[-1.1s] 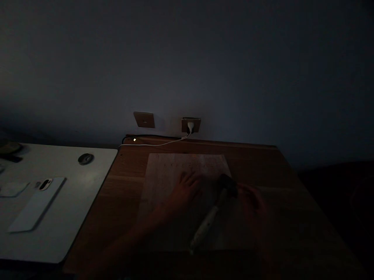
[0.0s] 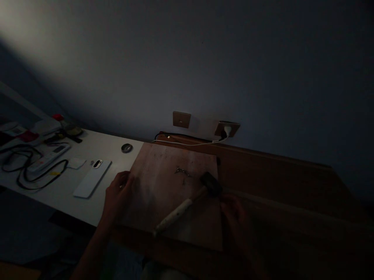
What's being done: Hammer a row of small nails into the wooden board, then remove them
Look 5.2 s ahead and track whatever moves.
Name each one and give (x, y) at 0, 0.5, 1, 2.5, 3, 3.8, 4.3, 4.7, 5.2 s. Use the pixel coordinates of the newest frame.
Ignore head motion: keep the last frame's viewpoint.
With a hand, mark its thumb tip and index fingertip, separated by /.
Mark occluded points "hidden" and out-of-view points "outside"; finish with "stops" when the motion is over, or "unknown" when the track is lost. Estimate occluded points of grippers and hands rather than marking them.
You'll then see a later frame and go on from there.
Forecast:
light wooden board: (172, 191) (175, 189) (226, 206) stops
black-headed mallet with white grip: (189, 203) (189, 203) (189, 203) (316, 253) (300, 234) (284, 218) (282, 216) (286, 222) (296, 233)
left hand: (133, 177)/(131, 175) (134, 174)/(135, 175) (169, 190)/(170, 172) (248, 177)/(252, 175) (246, 178)/(252, 178) (247, 180)/(256, 172) (248, 181)/(255, 169) (246, 192)/(249, 192) (237, 175)/(244, 175)
right hand: (223, 201)/(223, 198) (223, 199)/(224, 197) (294, 232)/(294, 231) (295, 229)/(286, 239) (283, 217)/(277, 213) (270, 208)/(264, 206) (268, 207)/(262, 204) (270, 211)/(265, 213) (279, 218)/(271, 215)

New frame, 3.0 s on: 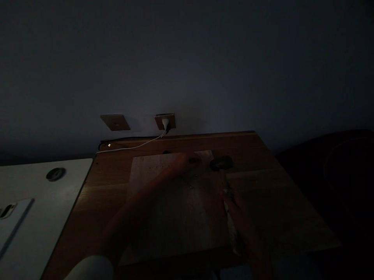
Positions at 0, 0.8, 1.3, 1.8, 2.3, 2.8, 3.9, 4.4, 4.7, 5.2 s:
black-headed mallet with white grip: (228, 200) (217, 191) (216, 190) (219, 194) (226, 201) (218, 195) hidden (214, 199) (215, 199) (210, 197)
left hand: (196, 164)/(200, 162) (197, 165)/(203, 155) (198, 166)/(202, 154) (195, 178)/(198, 176) (188, 164)/(194, 162) (189, 165)/(194, 162) (180, 175)/(183, 176) (180, 168)/(185, 166) (182, 165)/(187, 164) (183, 166)/(186, 165)
right hand: (220, 189)/(221, 186) (211, 185)/(210, 184) (209, 185)/(210, 182) (211, 188)/(212, 190) (218, 191)/(217, 189) (210, 188)/(209, 188) unknown

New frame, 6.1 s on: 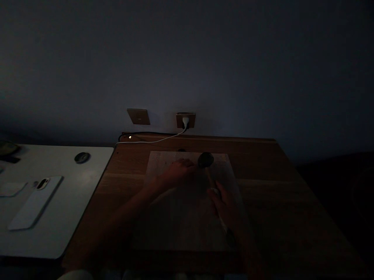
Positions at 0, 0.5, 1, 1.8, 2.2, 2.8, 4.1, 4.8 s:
black-headed mallet with white grip: (216, 193) (224, 197) (219, 196) (208, 192) (228, 195) (224, 196) (203, 193) (218, 196)
left hand: (192, 173)/(195, 172) (190, 164)/(195, 163) (190, 164)/(193, 164) (189, 166)/(193, 155) (201, 179)/(205, 180) (182, 163)/(186, 161) (182, 165)/(185, 155) (195, 190)/(193, 190)
right hand: (208, 188)/(209, 184) (215, 190)/(214, 189) (211, 190)/(209, 191) (202, 188)/(201, 183) (219, 187)/(218, 190) (215, 189)/(214, 194) (196, 189)/(194, 183) (208, 190)/(209, 187)

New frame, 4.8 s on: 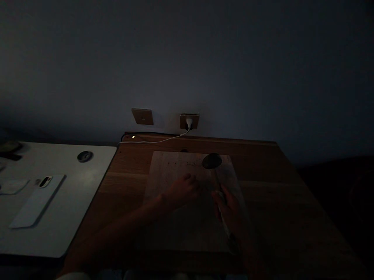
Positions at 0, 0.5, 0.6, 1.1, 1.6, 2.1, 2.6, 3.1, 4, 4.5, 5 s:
black-headed mallet with white grip: (221, 197) (220, 196) (219, 196) (211, 195) (197, 191) (210, 193) (216, 195) (219, 195) (220, 197) (212, 196) (196, 190)
left hand: (198, 190)/(196, 191) (180, 165)/(184, 163) (179, 164)/(183, 162) (180, 165)/(184, 164) (179, 165)/(183, 156) (185, 173)/(186, 169) (191, 176)/(194, 172) (199, 178)/(200, 175) (195, 180)/(197, 179) (175, 164)/(178, 163) (174, 164)/(177, 160)
right hand: (211, 190)/(211, 188) (211, 190)/(210, 191) (210, 190)/(209, 190) (202, 190)/(200, 188) (190, 187)/(189, 183) (200, 187)/(199, 184) (207, 188)/(207, 188) (210, 189)/(209, 190) (211, 190)/(211, 190) (204, 190)/(203, 190) (187, 187)/(186, 185)

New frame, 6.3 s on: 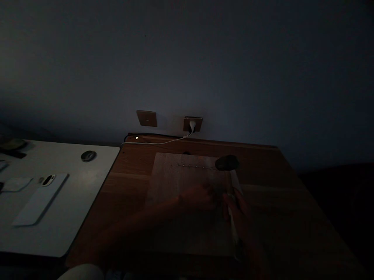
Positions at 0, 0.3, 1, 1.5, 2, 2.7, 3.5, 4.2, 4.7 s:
light wooden board: (195, 199) (195, 199) (195, 199) (195, 199) (195, 199) (195, 199) (195, 199) (265, 200) (262, 198)
black-headed mallet with white grip: (232, 201) (227, 201) (216, 200) (211, 198) (193, 192) (204, 202) (279, 205) stops
left hand: (216, 201)/(212, 200) (200, 185)/(200, 184) (167, 163)/(171, 161) (169, 165)/(173, 165) (169, 166)/(173, 159) (170, 167)/(172, 158) (147, 193)/(151, 181) (219, 201)/(226, 193) (230, 215)/(234, 202)
right hand: (223, 192)/(223, 196) (220, 193)/(218, 192) (207, 192)/(207, 199) (201, 191)/(199, 191) (183, 188)/(181, 184) (200, 191)/(195, 191) (224, 216)/(221, 210) unknown

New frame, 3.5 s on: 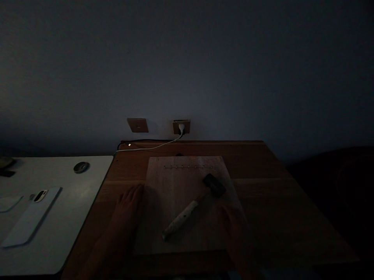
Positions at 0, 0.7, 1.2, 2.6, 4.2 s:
light wooden board: (187, 200) (252, 191) (252, 190) (184, 199) (184, 197)
left hand: (143, 198)/(146, 185) (213, 197)/(219, 190) (224, 210)/(227, 197) (153, 181)/(160, 173) (165, 156)/(165, 161)

